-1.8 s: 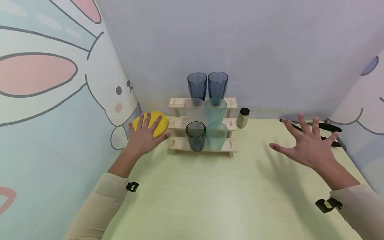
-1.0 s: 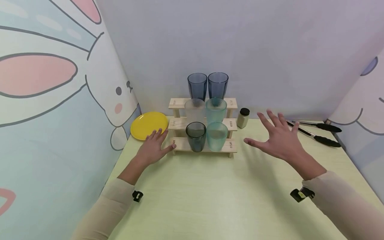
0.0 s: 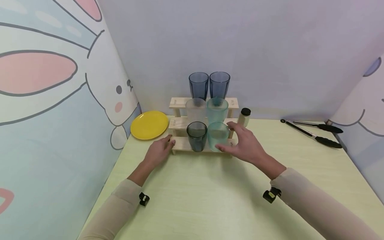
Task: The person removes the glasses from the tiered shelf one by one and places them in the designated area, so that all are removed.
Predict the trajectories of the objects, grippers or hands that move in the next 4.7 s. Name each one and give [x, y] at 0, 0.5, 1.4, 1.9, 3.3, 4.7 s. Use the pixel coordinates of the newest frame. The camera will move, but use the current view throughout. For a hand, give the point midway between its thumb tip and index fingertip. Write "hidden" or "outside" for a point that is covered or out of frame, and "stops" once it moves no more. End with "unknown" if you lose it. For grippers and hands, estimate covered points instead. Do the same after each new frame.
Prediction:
short frosted green glass: [218, 136] [218, 136] [218, 136] [224, 136] [257, 138] [258, 138]
right hand: [223, 135] [219, 135] [218, 134] [224, 133] [259, 133] [259, 133]

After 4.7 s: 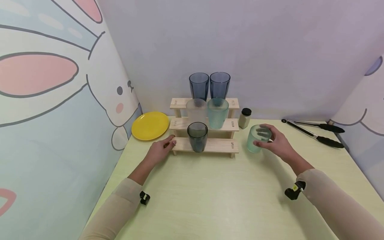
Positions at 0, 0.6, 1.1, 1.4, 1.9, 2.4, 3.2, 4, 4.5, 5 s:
dark smoky grey glass: [198, 137] [198, 137] [198, 137] [198, 137] [198, 137] [198, 135] [203, 136] [228, 140] [249, 144] [270, 146]
right hand: [260, 133] [259, 121] [232, 127] [216, 133] [201, 134] [195, 133] [199, 131] [226, 135] [248, 139] [272, 142]

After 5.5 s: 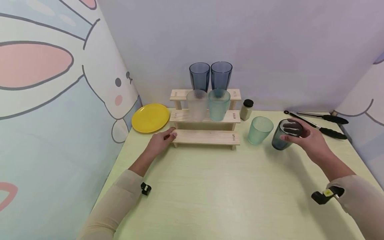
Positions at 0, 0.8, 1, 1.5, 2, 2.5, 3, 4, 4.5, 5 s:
right hand: [289, 128] [283, 124] [283, 124] [283, 124] [284, 122] [281, 109] [257, 100] [217, 100] [217, 98] [221, 96]

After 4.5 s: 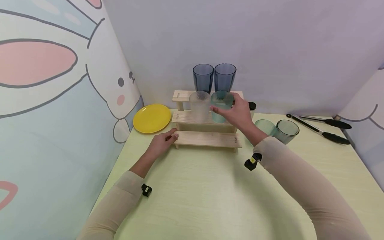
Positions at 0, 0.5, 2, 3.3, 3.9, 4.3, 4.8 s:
tall frosted green glass: [221, 107] [225, 106] [275, 104] [318, 111] [316, 123] [310, 132] [306, 137]
right hand: [220, 100] [224, 98] [276, 96] [319, 102] [315, 116] [310, 126] [307, 131]

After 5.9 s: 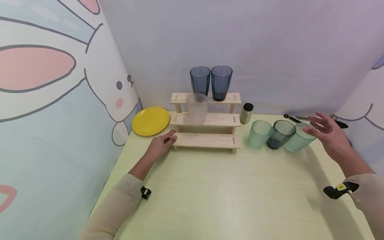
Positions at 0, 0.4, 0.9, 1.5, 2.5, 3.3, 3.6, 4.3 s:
right hand: [315, 121] [311, 110] [283, 104] [250, 104] [206, 107] [195, 103] [195, 103] [201, 101]

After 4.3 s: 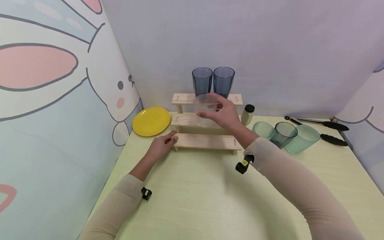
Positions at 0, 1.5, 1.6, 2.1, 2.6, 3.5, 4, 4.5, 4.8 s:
frosted clear glass: [206, 110] [237, 125] [238, 127] [245, 138] [254, 148] [266, 154] stops
right hand: [203, 102] [235, 118] [237, 120] [246, 133] [254, 146] [267, 152] stops

